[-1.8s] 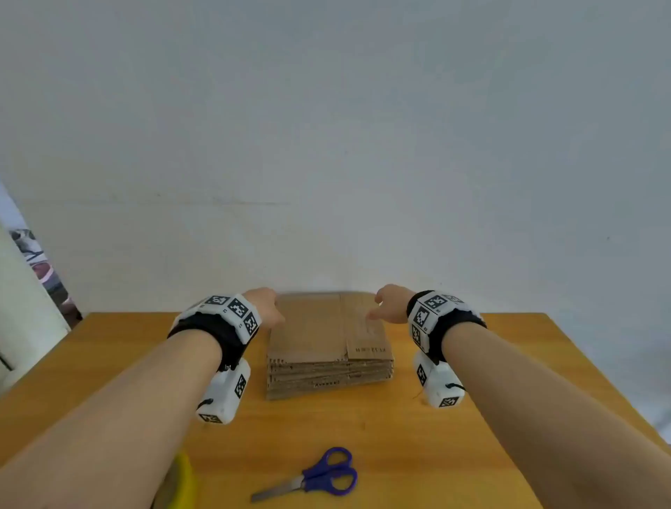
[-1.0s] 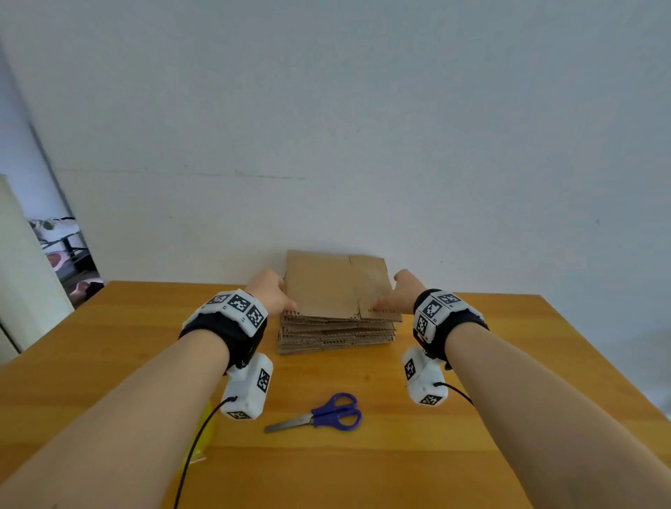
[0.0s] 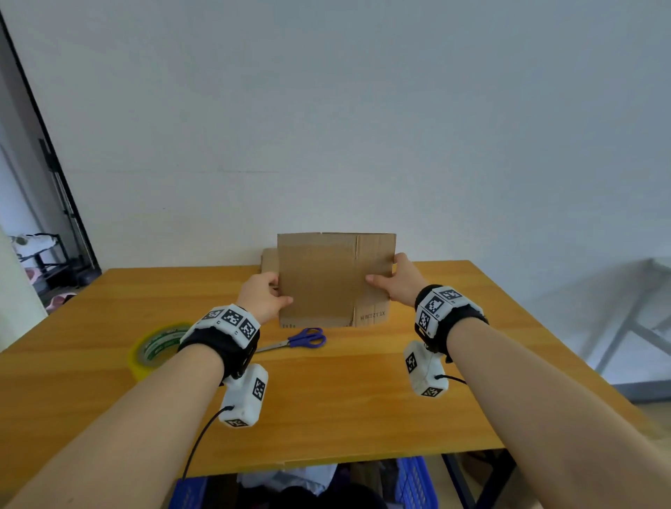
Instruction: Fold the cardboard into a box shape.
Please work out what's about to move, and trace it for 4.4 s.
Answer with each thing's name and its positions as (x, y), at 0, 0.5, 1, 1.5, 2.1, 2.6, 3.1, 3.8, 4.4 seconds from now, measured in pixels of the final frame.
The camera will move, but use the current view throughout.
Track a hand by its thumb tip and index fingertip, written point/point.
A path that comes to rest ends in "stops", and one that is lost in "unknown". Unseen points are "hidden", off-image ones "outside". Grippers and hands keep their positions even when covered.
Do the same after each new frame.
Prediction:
brown cardboard box: (335, 279) (350, 290) (353, 290) (334, 288) (338, 292) (338, 295) (342, 295) (342, 285) (340, 288)
left hand: (291, 301)/(286, 290) (311, 309)/(310, 297) (311, 303)/(313, 292) (295, 294)/(290, 279) (292, 258)/(301, 275) (299, 261)/(301, 278) (302, 268)/(310, 279) (309, 270)/(310, 256) (312, 290)/(307, 257)
right hand: (363, 276)/(387, 262) (378, 278)/(403, 264) (381, 287)/(405, 273) (365, 282)/(385, 270) (373, 298)/(384, 265) (380, 261)/(379, 273) (382, 263)/(366, 272) (367, 275)/(368, 262) (365, 282)/(362, 259)

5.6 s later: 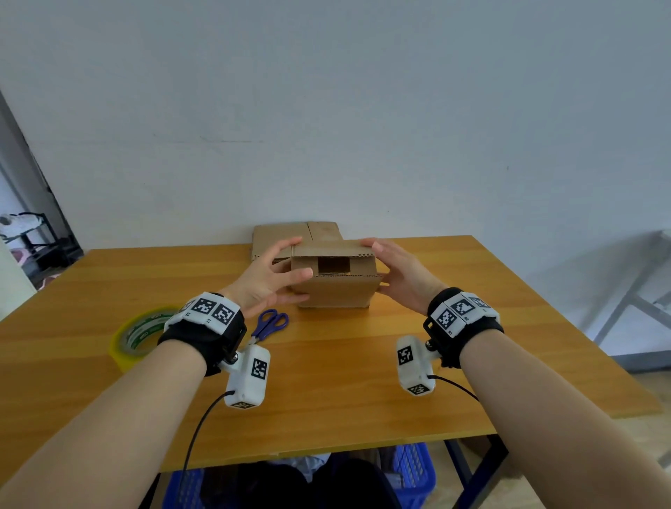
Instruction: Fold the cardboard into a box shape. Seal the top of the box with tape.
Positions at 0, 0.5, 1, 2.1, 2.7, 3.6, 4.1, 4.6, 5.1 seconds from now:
brown cardboard box: (334, 274) (332, 273) (334, 275) (340, 288) (332, 292) (330, 292) (334, 289) stops
yellow tape roll: (151, 338) (151, 338) (151, 338) (151, 338) (153, 357) (274, 239) (297, 227) (301, 243) (305, 242)
left hand: (313, 275)/(309, 242) (308, 262)/(307, 239) (321, 287)/(320, 240) (306, 293)/(302, 249) (187, 363)/(203, 321) (294, 266)/(300, 241) (318, 259)/(326, 234) (328, 249)/(327, 222) (333, 249)/(334, 236)
right hand: (369, 245)/(357, 244) (358, 272)/(357, 243) (360, 254)/(353, 240) (329, 274)/(319, 242) (321, 276)/(316, 243) (325, 276)/(314, 248) (320, 245)/(323, 258) (335, 235)/(334, 243) (330, 234)/(339, 223)

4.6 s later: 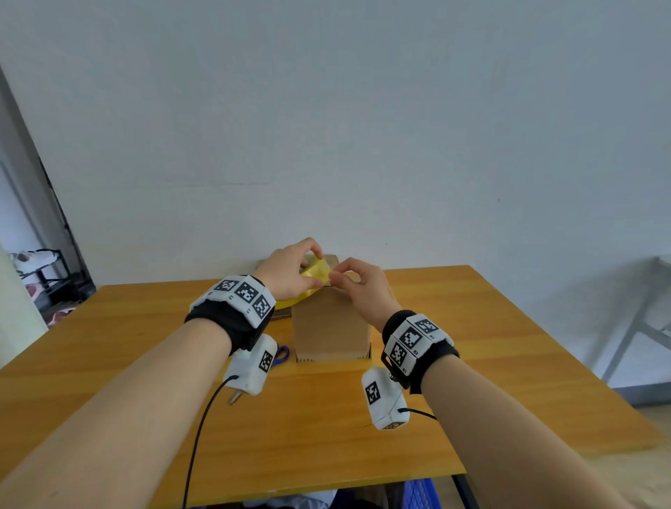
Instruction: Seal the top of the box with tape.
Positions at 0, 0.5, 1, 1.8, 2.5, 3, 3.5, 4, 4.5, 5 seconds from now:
yellow tape roll: (298, 282) (300, 281) (307, 279) (315, 253) (324, 255) (310, 256) (326, 258) (333, 257) (341, 259) (340, 259)
left hand: (326, 284)/(325, 259) (331, 284)/(331, 271) (308, 309)/(310, 265) (299, 249)/(287, 229) (310, 257)/(309, 259) (291, 262)/(294, 267) (302, 264)/(303, 269) (307, 254)/(306, 265) (317, 254)/(310, 260) (322, 263)/(312, 269)
right hand: (333, 271)/(331, 278) (328, 270)/(337, 259) (338, 271)/(341, 271) (350, 268)/(351, 269) (350, 269)/(355, 267) (367, 265)/(365, 263) (377, 278)/(375, 271) (383, 290)/(378, 283) (379, 295)/(375, 294) (383, 285)/(380, 273)

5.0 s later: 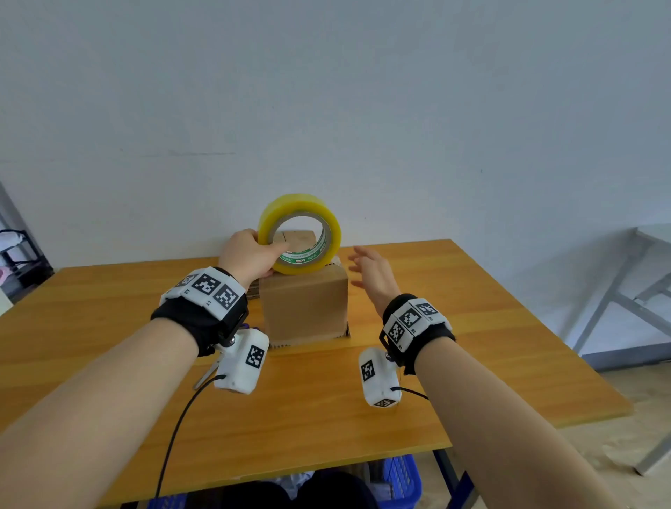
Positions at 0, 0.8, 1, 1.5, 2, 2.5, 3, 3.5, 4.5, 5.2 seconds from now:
brown cardboard box: (305, 303) (304, 302) (301, 300) (316, 287) (301, 294) (300, 295) (300, 294) (300, 294) (301, 296) (290, 295)
yellow tape roll: (300, 234) (284, 234) (266, 236) (187, 226) (223, 188) (272, 210) (280, 221) (299, 224) (303, 228) (262, 232)
left hand: (289, 239)/(278, 246) (263, 238)/(262, 244) (244, 235)/(245, 241) (161, 225)/(157, 214) (226, 206)/(230, 203) (275, 227)/(275, 225) (278, 231)/(279, 228) (287, 234)/(284, 233) (289, 239)/(287, 234) (240, 229)/(240, 233)
right hand: (357, 262)/(355, 249) (311, 305)/(321, 248) (308, 304)/(323, 243) (327, 289)/(346, 238) (305, 297)/(321, 239) (306, 275)/(313, 256) (343, 241)/(343, 249) (347, 259)/(346, 261) (296, 291)/(312, 243) (293, 298)/(313, 242)

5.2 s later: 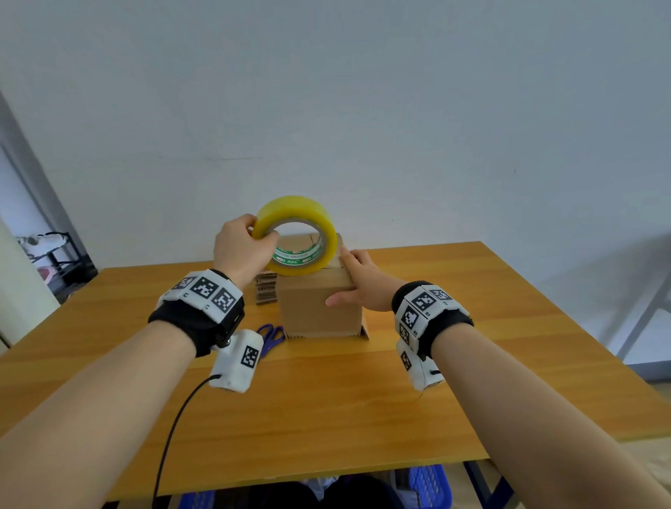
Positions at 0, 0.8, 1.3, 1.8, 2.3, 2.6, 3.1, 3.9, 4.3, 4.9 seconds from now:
brown cardboard box: (320, 297) (320, 296) (321, 296) (323, 298) (320, 297) (319, 297) (332, 297) (337, 296) (335, 294) (336, 287)
yellow tape roll: (295, 235) (254, 243) (245, 256) (236, 271) (242, 275) (246, 275) (247, 277) (243, 296) (231, 304) (237, 305)
left hand: (274, 232)/(273, 236) (227, 235)/(238, 212) (217, 247)/(233, 224) (211, 263)/(223, 241) (219, 269)/(228, 248) (227, 269)/(231, 251) (259, 280)/(237, 266) (269, 287)/(259, 288) (266, 294)/(258, 287) (268, 285)/(275, 274)
right hand: (324, 301)/(342, 245) (323, 296)/(340, 250) (324, 295)/(339, 249) (327, 295)/(342, 247) (319, 292)/(329, 247) (275, 292)/(281, 249) (297, 287)/(288, 254) (307, 287)/(291, 264) (309, 291)/(291, 268) (261, 315)/(260, 320)

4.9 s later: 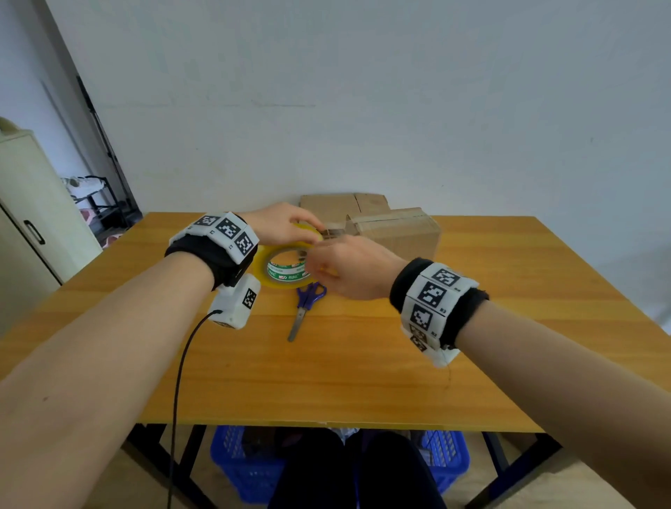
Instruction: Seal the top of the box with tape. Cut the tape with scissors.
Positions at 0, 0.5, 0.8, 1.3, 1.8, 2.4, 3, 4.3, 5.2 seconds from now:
yellow tape roll: (288, 257) (286, 250) (289, 252) (291, 262) (293, 273) (287, 275) (288, 275) (280, 278) (271, 296)
blue-handled scissors: (304, 307) (305, 307) (302, 309) (316, 309) (365, 280) (361, 264) (363, 259) (357, 264) (352, 271)
left hand: (321, 240)/(326, 230) (316, 236)/(323, 224) (318, 239)/(324, 226) (318, 245)/(325, 233) (321, 251)/(325, 240) (317, 250)/(320, 240) (316, 252)/(318, 241) (314, 264)/(307, 252) (292, 298)/(283, 298)
right hand: (316, 269)/(313, 274) (314, 289)/(314, 290) (313, 288)/(319, 294) (338, 305)/(334, 301) (365, 287)/(375, 312) (356, 254)/(363, 290) (357, 257)/(363, 282) (353, 268)/(363, 287) (344, 279)/(358, 293)

